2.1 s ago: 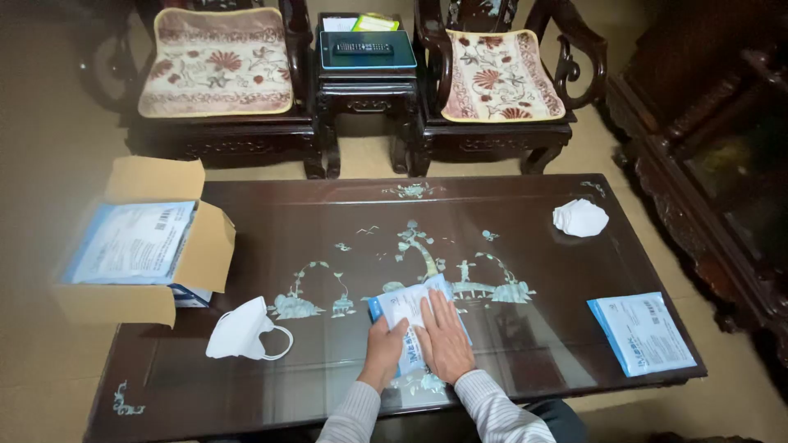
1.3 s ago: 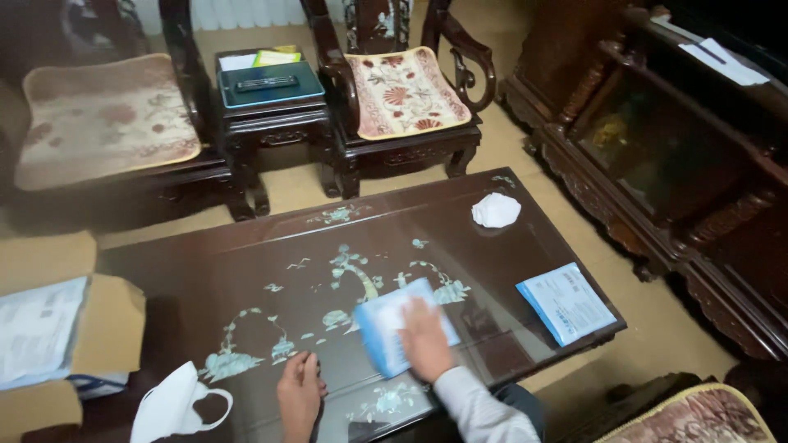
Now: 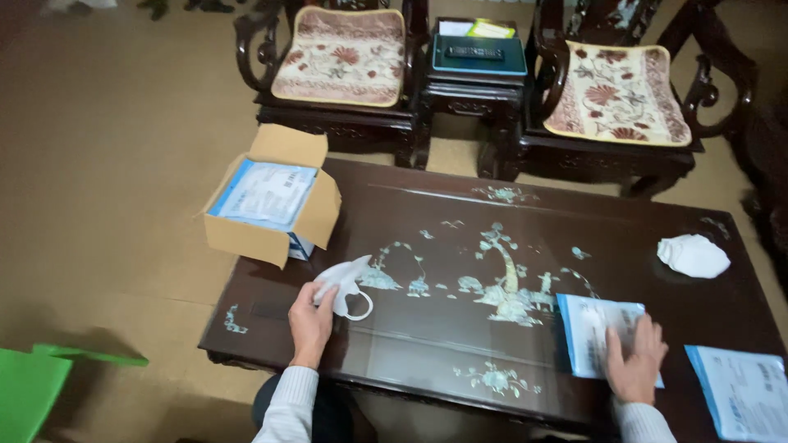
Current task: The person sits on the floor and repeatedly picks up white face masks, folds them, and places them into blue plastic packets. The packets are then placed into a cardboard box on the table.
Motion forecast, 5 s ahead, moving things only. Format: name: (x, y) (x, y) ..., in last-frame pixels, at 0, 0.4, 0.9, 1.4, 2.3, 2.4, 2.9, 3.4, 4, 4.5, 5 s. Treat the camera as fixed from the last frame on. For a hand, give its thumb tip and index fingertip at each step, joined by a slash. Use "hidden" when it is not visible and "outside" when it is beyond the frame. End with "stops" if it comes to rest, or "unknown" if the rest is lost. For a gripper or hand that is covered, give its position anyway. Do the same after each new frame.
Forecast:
blue plastic mask packet: (606, 338) (606, 338) (606, 338) (606, 338) (610, 337) (609, 337) (565, 327) (502, 316) (493, 314) stops
white face mask: (343, 276) (458, 302) (463, 301) (462, 327) (459, 317) (457, 318) (478, 324) (461, 306) hidden hidden hidden
left hand: (334, 289)/(328, 293) (452, 300)/(445, 299) (460, 316)/(461, 317) (454, 323)/(457, 319) (460, 308)/(453, 306) (458, 308)/(452, 307) (480, 313)/(476, 311) (467, 312)/(462, 318) (474, 292)/(492, 304) (491, 316)/(483, 316) (492, 307)/(479, 312)
right hand: (612, 334)/(643, 316) (471, 310)/(471, 307) (469, 315)/(468, 322) (482, 310)/(471, 310) (564, 338)/(587, 324) (567, 339)/(584, 331) (554, 332)/(556, 334) (475, 325)/(477, 327) (492, 323)/(508, 296) (487, 324)/(500, 296) (485, 325)/(495, 298)

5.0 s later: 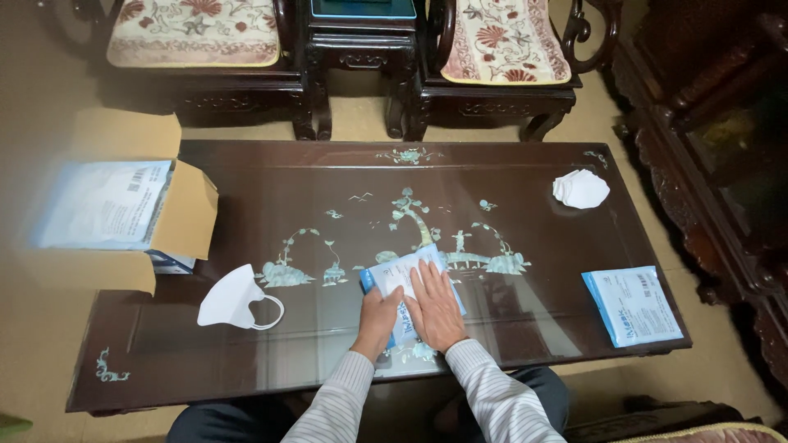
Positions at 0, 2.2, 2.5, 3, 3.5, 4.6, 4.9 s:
blue plastic mask packet: (410, 292) (488, 273) (488, 273) (488, 273) (488, 273) (499, 277) (449, 279)
white face mask: (230, 298) (380, 256) (376, 271) (375, 268) (383, 283) (385, 291) (410, 297)
left hand: (409, 281)/(397, 286) (376, 280)/(374, 286) (376, 284)/(375, 285) (375, 287)/(374, 285) (373, 276)/(384, 277) (382, 284)/(382, 284) (407, 290)/(406, 293)
right hand: (405, 299)/(411, 269) (395, 289)/(392, 285) (387, 286)/(386, 287) (394, 284)/(389, 283) (396, 279)/(400, 274) (471, 282)/(478, 278) (442, 288)/(444, 286)

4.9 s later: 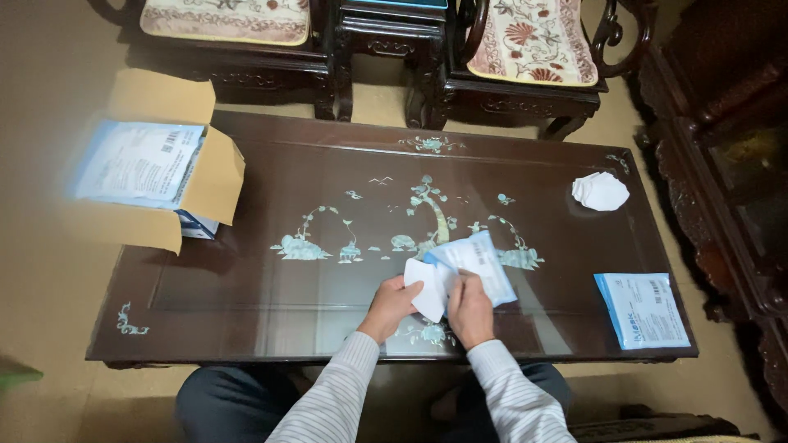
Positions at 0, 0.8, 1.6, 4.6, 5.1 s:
blue plastic mask packet: (472, 271) (438, 273) (426, 260) hidden hidden
stack of white face masks: (600, 191) (600, 191) hidden (574, 195) (531, 240)
left hand: (424, 280)/(422, 283) (398, 252)/(423, 262) unknown
right hand: (458, 281)/(460, 279) (431, 275)/(444, 249) (404, 262)/(403, 251) (580, 198)/(580, 190) (527, 241)/(544, 235)

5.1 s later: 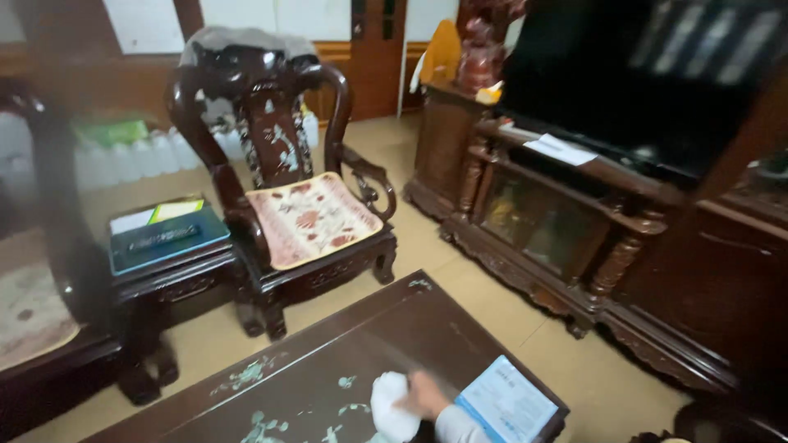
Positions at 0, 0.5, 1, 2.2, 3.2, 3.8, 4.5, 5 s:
blue plastic mask packet: (507, 401) (507, 401) (507, 401) (507, 401) (507, 401) (507, 401) outside outside
stack of white face masks: (394, 405) outside outside outside stops
right hand: (394, 407)/(405, 389) outside outside outside outside outside outside outside

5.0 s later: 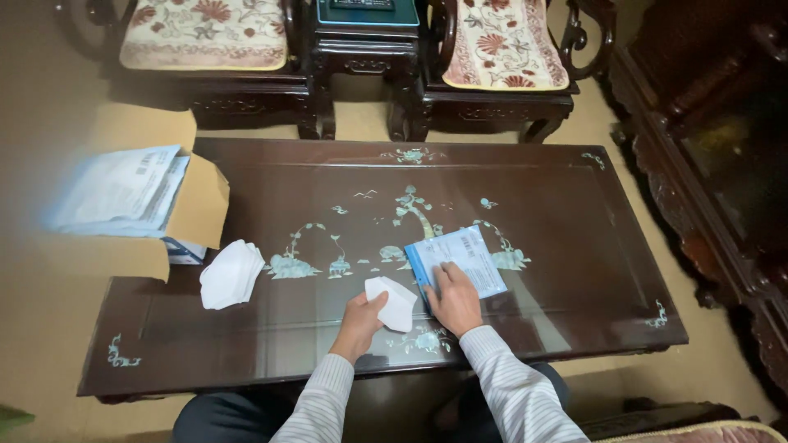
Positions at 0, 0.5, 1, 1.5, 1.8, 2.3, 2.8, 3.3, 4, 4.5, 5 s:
blue plastic mask packet: (457, 263) (440, 270) (428, 283) (428, 278) (426, 278) (426, 280) (486, 277) (512, 277) stops
white face mask: (392, 303) (407, 304) (394, 306) hidden hidden hidden hidden hidden hidden hidden hidden
white face mask: hidden hidden hidden hidden hidden hidden hidden hidden (268, 263) (387, 271) (386, 269)
left hand: (393, 289)/(389, 292) (406, 294)/(402, 294) (389, 281)/(389, 291) (429, 278)/(425, 284) (420, 285)/(410, 287) (416, 286)/(408, 295) (375, 295)/(368, 284) (236, 280)/(209, 279) (256, 281)/(255, 275) (384, 282)/(379, 281) (385, 287)/(382, 287)
right hand: (423, 286)/(434, 268) (426, 297)/(427, 293) (416, 295)/(420, 286) (426, 288)/(433, 263) (423, 290)/(428, 264) (418, 292)/(422, 267) (469, 282)/(483, 261) (498, 279)/(509, 263) (497, 279)/(514, 260) (395, 279)/(394, 284) (395, 286)/(394, 288)

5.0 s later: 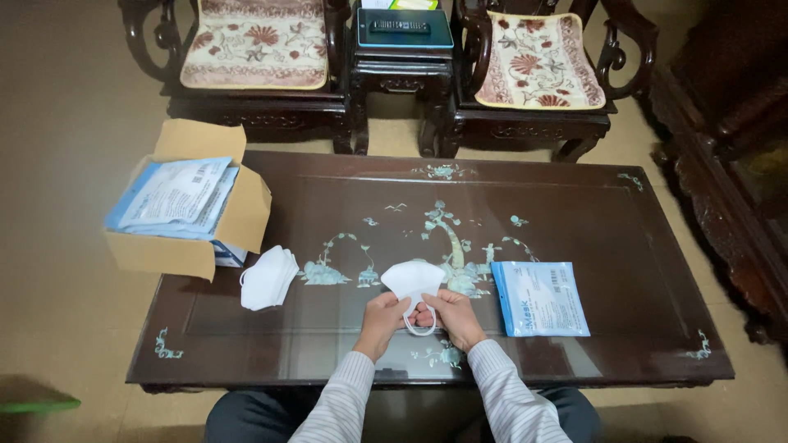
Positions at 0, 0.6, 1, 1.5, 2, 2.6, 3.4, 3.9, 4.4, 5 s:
blue plastic mask packet: (540, 298) (540, 298) (540, 295) (540, 295) (469, 291) (447, 298) (450, 295) (449, 296) (508, 295) (548, 296)
white face mask: (412, 281) (407, 299) (408, 296) (410, 297) (430, 310) hidden hidden hidden hidden hidden
left hand: (412, 298)/(408, 298) (381, 281)/(400, 281) (407, 294)/(401, 292) (409, 293)/(403, 291) (431, 306)/(426, 305) (425, 296)/(419, 298) (443, 295)/(436, 297) (438, 297)/(429, 303) (391, 297)/(389, 291) (272, 283)/(248, 275)
right hand: (421, 298)/(420, 300) (423, 296)/(428, 290) (501, 286)/(507, 279) (507, 301)/(516, 298) (454, 302)/(456, 302) (453, 299)/(460, 275) (449, 302)/(455, 276) (442, 303)/(447, 278) (496, 298)/(506, 278) (534, 298)/(542, 280)

